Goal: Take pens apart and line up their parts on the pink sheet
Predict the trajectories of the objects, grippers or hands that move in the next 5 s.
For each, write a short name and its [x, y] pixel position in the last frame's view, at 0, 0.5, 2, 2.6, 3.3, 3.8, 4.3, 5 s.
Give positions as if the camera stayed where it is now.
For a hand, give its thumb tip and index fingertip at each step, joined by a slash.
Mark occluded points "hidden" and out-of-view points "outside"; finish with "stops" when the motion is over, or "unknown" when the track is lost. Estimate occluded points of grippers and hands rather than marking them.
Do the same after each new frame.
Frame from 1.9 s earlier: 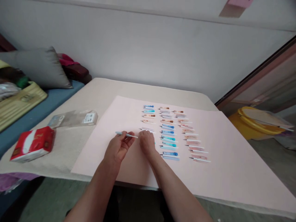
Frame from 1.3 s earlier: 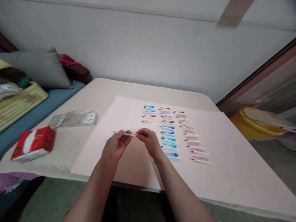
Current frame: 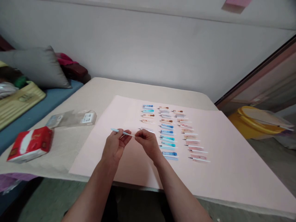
teal pen barrel: hidden [145, 139] hidden [146, 140] [143, 136] [142, 137] [137, 139] [137, 139]
left hand: [123, 130]/[122, 130] [122, 130]/[121, 129] [121, 130]/[120, 129] [121, 130]/[120, 129] [121, 130]/[121, 129] [122, 128]/[121, 129] [125, 127]/[124, 129] [133, 130]/[133, 131]
right hand: [137, 137]/[136, 138] [148, 135]/[144, 135] [146, 139]/[142, 136] [147, 139]/[143, 137] [146, 138]/[140, 134] [141, 138]/[138, 135] [138, 141]/[137, 136] [139, 140]/[140, 138]

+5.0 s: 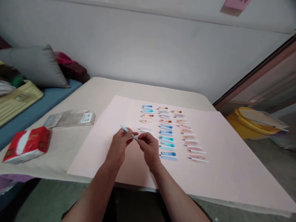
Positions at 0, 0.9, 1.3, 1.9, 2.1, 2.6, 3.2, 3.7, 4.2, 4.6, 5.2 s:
light blue pen grip with refill: [126, 130] [131, 130] [133, 129] [129, 130] [131, 129] [129, 130] [134, 129] [130, 130] stops
teal pen barrel: [136, 139] [142, 145] [143, 146] [137, 140] [141, 145] [139, 145] [142, 143] [138, 141] stops
left hand: [132, 130]/[132, 132] [136, 132]/[138, 132] [138, 133]/[141, 133] [134, 131]/[134, 134] [134, 131]/[134, 129] [134, 131]/[132, 130] [139, 134]/[138, 130] [136, 133]/[136, 131] [137, 132]/[135, 131] [136, 133]/[134, 129] [136, 134]/[134, 136]

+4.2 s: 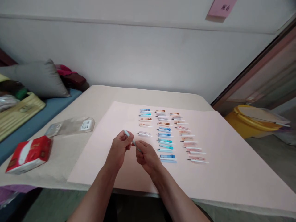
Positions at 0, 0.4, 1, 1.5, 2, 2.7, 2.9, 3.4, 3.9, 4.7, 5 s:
light blue pen grip with refill: [128, 134] [128, 135] [129, 135] [130, 134] [131, 134] [128, 134] [124, 133] [125, 131] [124, 131] [122, 128] [136, 134]
teal pen barrel: [136, 145] [136, 146] [136, 146] [137, 147] [138, 149] [139, 151] [136, 148] [134, 144] [135, 144] [132, 142] [136, 144]
left hand: [133, 136]/[132, 136] [132, 137]/[131, 133] [133, 138]/[131, 140] [134, 138]/[134, 141] [135, 138]/[134, 142] [133, 138]/[134, 142] [129, 136]/[130, 139] [131, 136]/[132, 138] [132, 136]/[133, 136] [130, 135]/[129, 132] [130, 137]/[129, 135]
right hand: [137, 140]/[134, 145] [137, 141]/[134, 146] [138, 141]/[134, 147] [138, 141]/[136, 147] [138, 141]/[136, 146] [144, 138]/[136, 146] [143, 139]/[136, 146] [137, 149]/[137, 148] [137, 149]/[138, 148] [138, 152]/[139, 150] [140, 151]/[139, 147]

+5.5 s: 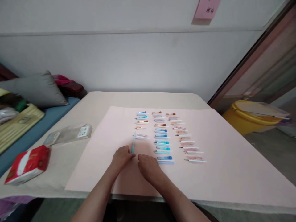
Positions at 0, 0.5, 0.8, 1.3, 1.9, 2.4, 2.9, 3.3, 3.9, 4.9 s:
light blue pen grip with refill: [134, 138] [132, 136] [113, 131] [96, 133] [96, 133] [95, 135] stops
teal pen barrel: [133, 149] [130, 146] [110, 139] [93, 141] [92, 142] [91, 146] [89, 150] stops
pale lilac pen grip: hidden hidden hidden hidden hidden hidden [141, 139] [141, 139] hidden [129, 147]
left hand: [133, 154]/[129, 154] [129, 150]/[129, 152] [109, 143]/[109, 144] [92, 144]/[90, 146] [92, 143]/[90, 147] [98, 144]/[95, 146] [122, 145]/[121, 146] [127, 144]/[128, 144] [132, 151]/[131, 151] [129, 146]/[127, 144]
right hand: [143, 161]/[140, 162] [142, 162]/[139, 162] [143, 163]/[140, 163] [142, 164]/[140, 164] [143, 164]/[141, 165] [144, 168]/[141, 168] [142, 153]/[141, 153] [143, 147]/[140, 144] [145, 151]/[145, 151] [144, 142]/[144, 142]

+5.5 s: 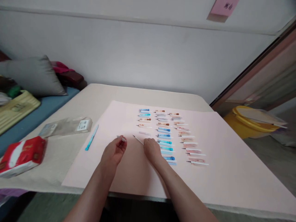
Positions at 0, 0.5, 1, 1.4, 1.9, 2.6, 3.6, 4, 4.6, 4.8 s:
pale lilac pen grip: [121, 138] [117, 137] [117, 137] [117, 137] [118, 137] [118, 137] [117, 136] [126, 140] [127, 138] [128, 138]
thin white pen refill: [140, 141] [131, 139] [131, 144] [131, 143] [131, 143] [131, 143] [128, 144] [132, 146] [134, 145] [134, 145]
left hand: [122, 137]/[120, 136] [117, 135]/[115, 134] [117, 135]/[116, 133] [118, 136]/[118, 133] [118, 136]/[118, 134] [118, 134]/[117, 134] [121, 135]/[120, 135] [130, 139]/[129, 140] [132, 139]/[131, 139] [133, 139]/[132, 140]
right hand: [148, 144]/[146, 144] [141, 145]/[140, 147] [141, 148]/[140, 150] [142, 147]/[141, 150] [143, 147]/[142, 149] [142, 147]/[142, 149] [137, 150]/[138, 152] [136, 150]/[137, 152] [138, 149]/[138, 152] [139, 150]/[139, 151]

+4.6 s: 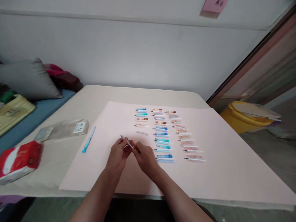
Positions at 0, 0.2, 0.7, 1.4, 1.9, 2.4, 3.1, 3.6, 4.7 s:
pale lilac pen grip: [124, 139] [125, 138] [124, 139] [110, 135] [108, 134] [112, 135] stops
thin white pen refill: [130, 145] [131, 145] [130, 145] [119, 139] [117, 138] hidden hidden hidden hidden
pale lilac pen barrel: [142, 133] [142, 133] [142, 133] [135, 136] [128, 143] stops
left hand: [128, 139]/[127, 139] [129, 139]/[128, 140] [126, 139]/[125, 140] [114, 135]/[112, 135] [112, 133]/[111, 134] [116, 134]/[115, 135] stops
right hand: [135, 149]/[135, 152] [136, 150]/[135, 151] [135, 146]/[136, 149] [142, 140]/[139, 139] [135, 145]/[132, 145] [132, 146]/[130, 146] [132, 145]/[131, 145] [131, 146]/[131, 146] [130, 149]/[129, 144]

